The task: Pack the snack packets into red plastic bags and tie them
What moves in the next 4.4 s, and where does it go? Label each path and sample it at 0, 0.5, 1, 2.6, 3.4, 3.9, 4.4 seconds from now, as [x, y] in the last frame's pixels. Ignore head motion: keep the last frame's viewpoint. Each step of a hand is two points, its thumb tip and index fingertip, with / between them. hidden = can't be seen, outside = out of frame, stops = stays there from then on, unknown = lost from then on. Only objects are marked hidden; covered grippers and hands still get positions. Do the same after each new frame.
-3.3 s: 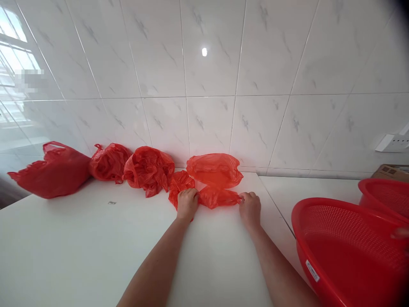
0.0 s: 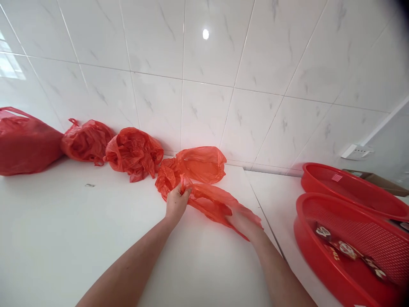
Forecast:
red plastic bag: [217, 205] [216, 209] [217, 215] hidden hidden [217, 202] [212, 206]
handful of snack packets: [350, 254] [350, 254] [350, 254] [350, 254] hidden hidden [221, 191]
left hand: [189, 189]/[187, 196] [196, 195]/[195, 198] unknown
right hand: [228, 209]/[228, 211] [221, 220]/[218, 212] [234, 208]/[227, 205] [290, 238]/[282, 218] unknown

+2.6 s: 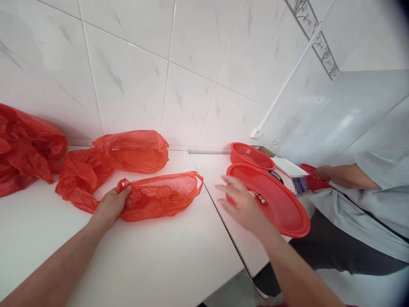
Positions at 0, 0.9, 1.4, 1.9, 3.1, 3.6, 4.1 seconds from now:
red plastic bag: hidden hidden [162, 191] [156, 197] [153, 187] stops
handful of snack packets: [261, 199] hidden hidden [161, 179] [151, 188] stops

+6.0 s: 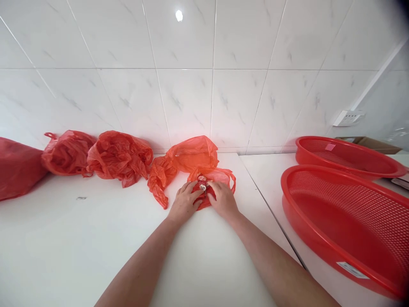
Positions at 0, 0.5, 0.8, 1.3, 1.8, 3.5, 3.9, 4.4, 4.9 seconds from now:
red plastic bag: [208, 188] [205, 188] [201, 184] [199, 181] [199, 164] [197, 195] [200, 201] stops
left hand: [199, 200]/[205, 193] [198, 199]/[203, 195] [195, 200]/[202, 197] [169, 171]/[171, 172] [163, 126]/[161, 129] unknown
right hand: [212, 192]/[208, 181] [217, 188]/[216, 179] [197, 197]/[192, 192] [228, 166]/[223, 170] [235, 129]/[229, 136] [198, 179]/[193, 178] [196, 183]/[197, 188] [200, 182]/[197, 183] [197, 190]/[193, 181]

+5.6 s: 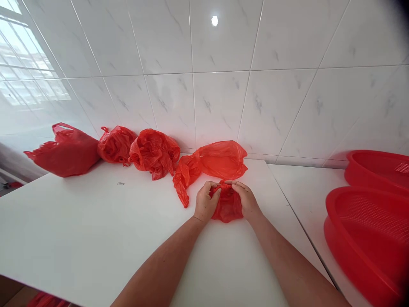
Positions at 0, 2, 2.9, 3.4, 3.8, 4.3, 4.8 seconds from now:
red plastic bag: [226, 204] [122, 185] [118, 188] stops
red plastic bag: [186, 175] [186, 175] [210, 189] [233, 189] [234, 192] [235, 195] [210, 183]
left hand: [219, 189]/[218, 189] [141, 179]/[120, 181] [209, 197]/[207, 197] [191, 184]/[193, 188] [178, 179]/[176, 174] [226, 210]/[226, 214] [216, 193]/[213, 195]
right hand: [231, 186]/[226, 183] [235, 192]/[233, 193] [229, 193]/[230, 184] [248, 182]/[245, 182] [252, 179]/[250, 181] [250, 180]/[240, 182] [232, 182]/[231, 173]

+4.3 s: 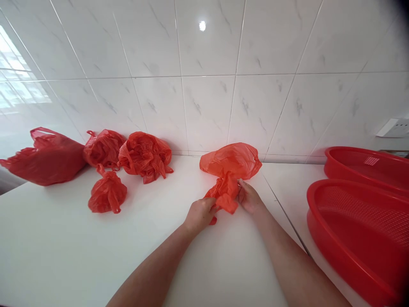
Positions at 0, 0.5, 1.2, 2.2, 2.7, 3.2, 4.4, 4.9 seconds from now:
red plastic bag: [225, 193] [200, 183] [209, 193] [223, 202] [222, 203] [211, 194] [220, 220] [220, 212]
left hand: [218, 208]/[217, 212] [207, 192]/[205, 195] [193, 184]/[199, 182] [206, 200]/[201, 179] [195, 185]/[200, 182] [177, 179]/[181, 176] unknown
right hand: [239, 178]/[231, 180] [223, 181]/[222, 173] [226, 192]/[225, 193] [240, 186]/[237, 190] [248, 173]/[250, 178] [225, 199]/[225, 198] [234, 221]/[226, 199] [227, 216]/[222, 200]

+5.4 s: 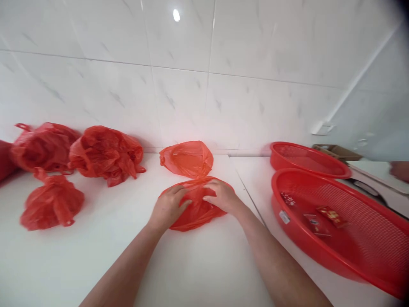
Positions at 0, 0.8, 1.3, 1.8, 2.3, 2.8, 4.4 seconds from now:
red plastic colander basket: [339, 226] [371, 246] [356, 238] [337, 238] stops
handful of red snack packets: [324, 220] [324, 220] [324, 220] hidden hidden [224, 194] [189, 207]
left hand: [190, 202]/[192, 191] [172, 188]/[171, 185] [170, 189]/[171, 187] [159, 186]/[159, 185] [160, 187]/[162, 191] [165, 190]/[166, 190] [166, 191]/[167, 191]
right hand: [206, 200]/[203, 188] [303, 279]/[302, 259] [312, 274]/[306, 255] [324, 240]/[325, 236] unknown

